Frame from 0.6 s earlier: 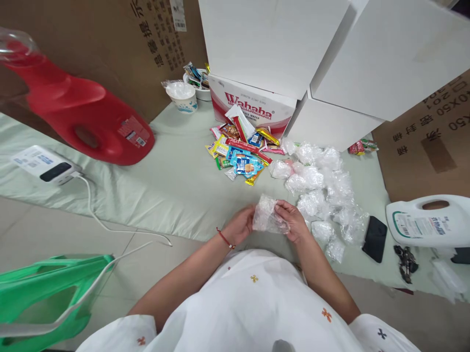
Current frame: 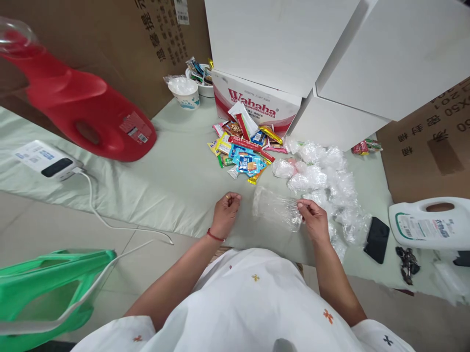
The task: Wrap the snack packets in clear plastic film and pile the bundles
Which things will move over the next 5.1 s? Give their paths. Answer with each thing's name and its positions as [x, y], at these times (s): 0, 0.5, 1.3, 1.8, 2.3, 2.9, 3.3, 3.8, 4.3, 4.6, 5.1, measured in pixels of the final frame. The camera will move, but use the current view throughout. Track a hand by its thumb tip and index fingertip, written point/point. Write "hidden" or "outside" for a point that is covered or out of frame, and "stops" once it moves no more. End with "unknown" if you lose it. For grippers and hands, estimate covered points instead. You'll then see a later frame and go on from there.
clear plastic film sheet: [276, 207] [269, 204] [267, 226] [263, 232] [265, 221] [265, 216] [248, 205] stops
yellow snack bar: [271, 135] [271, 135] [271, 135] [271, 135] [271, 135] [271, 135] [271, 135] [266, 140] [274, 141] [245, 140] [264, 191]
long red snack packet: [247, 145] [247, 145] [247, 145] [247, 145] [247, 145] [247, 145] [247, 145] [247, 145] [247, 145] [239, 145] [256, 201]
left hand: [243, 195]/[240, 200] [280, 209]/[275, 217] [242, 224]/[240, 228] [236, 231]/[238, 228] [235, 199]/[236, 208] [247, 211]/[250, 201] [244, 217]/[246, 197] [243, 215]/[246, 197] [242, 214]/[245, 198] [242, 215]/[245, 198] [240, 213]/[243, 192]
right hand: [298, 204]/[296, 203] [279, 225]/[275, 222] [286, 227]/[287, 212] [277, 205]/[278, 213] [285, 202]/[285, 209] [286, 202]/[285, 209] [285, 160]/[285, 164] [268, 147]/[274, 145] [281, 154]/[285, 151] [250, 150]/[253, 146] [272, 203]/[273, 201]

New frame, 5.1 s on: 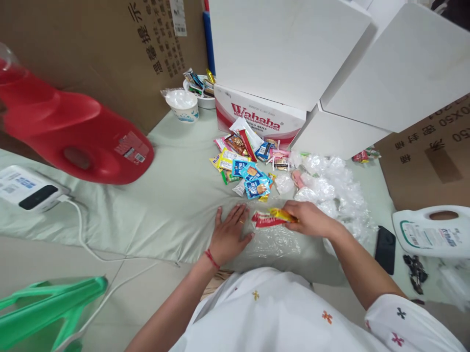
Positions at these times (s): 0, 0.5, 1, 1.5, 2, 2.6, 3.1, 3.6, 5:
clear plastic film sheet: [269, 235] [269, 235] [269, 235] [275, 250] [265, 226] [263, 223] [269, 237] [270, 237] [284, 231]
yellow snack bar: [281, 215] [269, 225] [269, 249] [281, 247] [281, 247] [278, 234] [271, 240] [271, 242] [280, 233]
long red snack packet: [267, 220] [255, 228] [260, 220] [262, 220] [262, 220] [270, 219] [260, 226] [259, 224] [276, 221]
left hand: [249, 233]/[252, 210] [231, 235]/[237, 216] [230, 278]/[242, 272] [235, 265]/[240, 265] [234, 218]/[237, 212] [262, 230]/[269, 227] [255, 228]/[251, 220] [240, 230]/[242, 231] [266, 221]/[270, 216]
right hand: [285, 222]/[285, 220] [270, 230]/[267, 219] [275, 249]/[266, 230] [295, 252]/[290, 253] [279, 208]/[277, 210] [266, 205]/[266, 201] [270, 237]/[259, 232] [272, 233]/[262, 221] [293, 232]/[285, 221]

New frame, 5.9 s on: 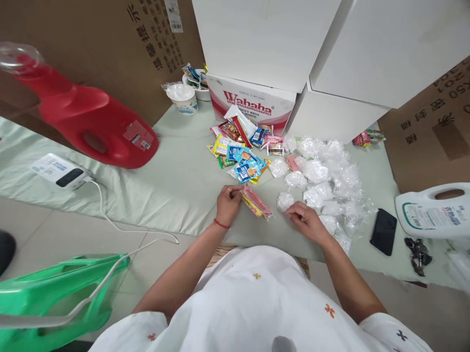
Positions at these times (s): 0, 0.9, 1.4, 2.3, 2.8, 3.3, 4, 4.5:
clear plastic film sheet: [255, 201] [254, 204] [241, 198] [324, 233] [378, 261] [364, 276] hidden hidden
yellow snack bar: [252, 205] [250, 206] [247, 197] [289, 196] [289, 196] [289, 196] [289, 196] [282, 192]
long red snack packet: [257, 200] [258, 200] [252, 190] [268, 215] [270, 202] [263, 201] stops
clear plastic film sheet: [359, 214] [359, 214] [359, 214] [359, 214] [359, 214] [379, 223] [262, 212] [252, 221]
left hand: [241, 192]/[241, 188] [240, 220]/[247, 214] [239, 208]/[230, 198] [262, 220]/[263, 206] [259, 207]/[264, 202] [245, 215]/[248, 213] [240, 203]/[233, 209] [228, 208]/[222, 211]
right hand: [287, 217]/[282, 216] [269, 197]/[266, 197] [245, 206]/[254, 190] [336, 237]/[328, 236] [392, 248]/[389, 245] [400, 215]/[399, 215] [283, 223]/[277, 221] [279, 198]/[283, 194]

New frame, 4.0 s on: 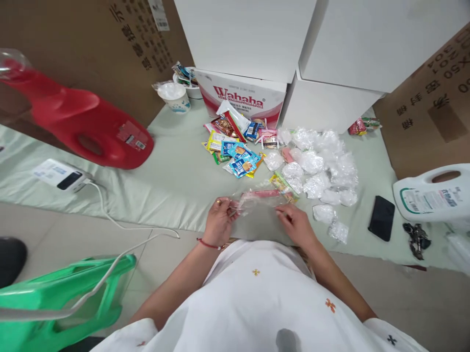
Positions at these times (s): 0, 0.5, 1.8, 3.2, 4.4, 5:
yellow snack bar: [283, 188] [277, 184] [269, 182] [283, 187] [229, 200] [214, 200]
long red snack packet: [263, 194] [263, 194] [263, 194] [263, 194] [215, 205] [209, 208]
clear plastic film sheet: [257, 203] [247, 212] [235, 211] [222, 204] [228, 209] [228, 209]
left hand: [234, 196]/[229, 202] [222, 201]/[218, 205] unknown
right hand: [278, 213]/[273, 212] [275, 190]/[278, 186] [270, 207]/[275, 217] [287, 194]/[290, 188] [243, 205]/[236, 196] [225, 206]/[221, 193]

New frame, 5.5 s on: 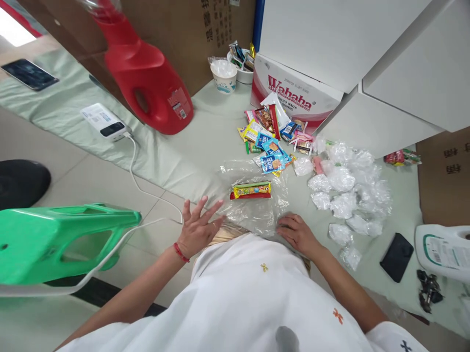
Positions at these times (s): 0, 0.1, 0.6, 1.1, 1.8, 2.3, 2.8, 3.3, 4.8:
yellow snack bar: [252, 189] [252, 189] [252, 189] [266, 193] [248, 193] [257, 188] [267, 196] [267, 205] [272, 192]
long red snack packet: [250, 196] [250, 196] [250, 196] [266, 199] [245, 198] [260, 193] [270, 206] [267, 215] hidden
clear plastic film sheet: [252, 198] [253, 200] [258, 191] [256, 192] [249, 196] [260, 193] [270, 200] [266, 206] [272, 194]
left hand: [218, 224]/[227, 219] [217, 224]/[223, 223] [222, 193]/[222, 195] [249, 205]/[260, 198] [225, 186]/[216, 168] [245, 185]/[249, 184] [260, 191]/[263, 182] [264, 199]/[273, 196] [270, 195]/[275, 192]
right hand: [283, 235]/[276, 233] [286, 236]/[279, 237] [295, 186]/[290, 186] [259, 172]/[254, 165] [253, 208]/[240, 201] [253, 202]/[246, 194] [303, 205]/[297, 191] [275, 204]/[269, 205] [282, 192]/[274, 200]

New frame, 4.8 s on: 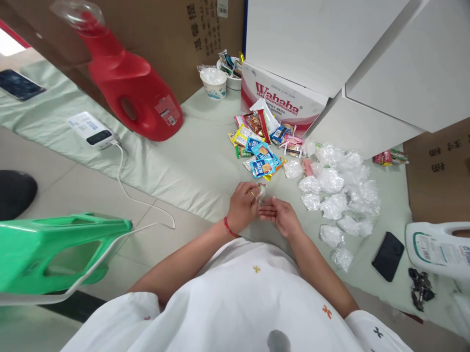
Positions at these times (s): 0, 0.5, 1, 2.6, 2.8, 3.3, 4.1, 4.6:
yellow snack bar: [261, 196] [286, 201] [393, 194] [393, 156] stops
long red snack packet: hidden [297, 201] [400, 193] hidden hidden hidden hidden hidden
clear plastic film sheet: [261, 198] [289, 202] [394, 194] [394, 155] stops
clear plastic film sheet: hidden hidden [359, 200] [359, 200] [358, 199] [301, 209] [283, 206] [307, 230]
left hand: [259, 199]/[264, 196] [279, 234]/[305, 223] [236, 205]/[242, 198] unknown
right hand: [270, 196]/[263, 203] [297, 214]/[299, 206] [396, 192]/[404, 192] [407, 175]/[408, 173] [379, 195]/[381, 195] [313, 201]/[309, 204] [300, 210]/[300, 207] [319, 212]/[318, 214]

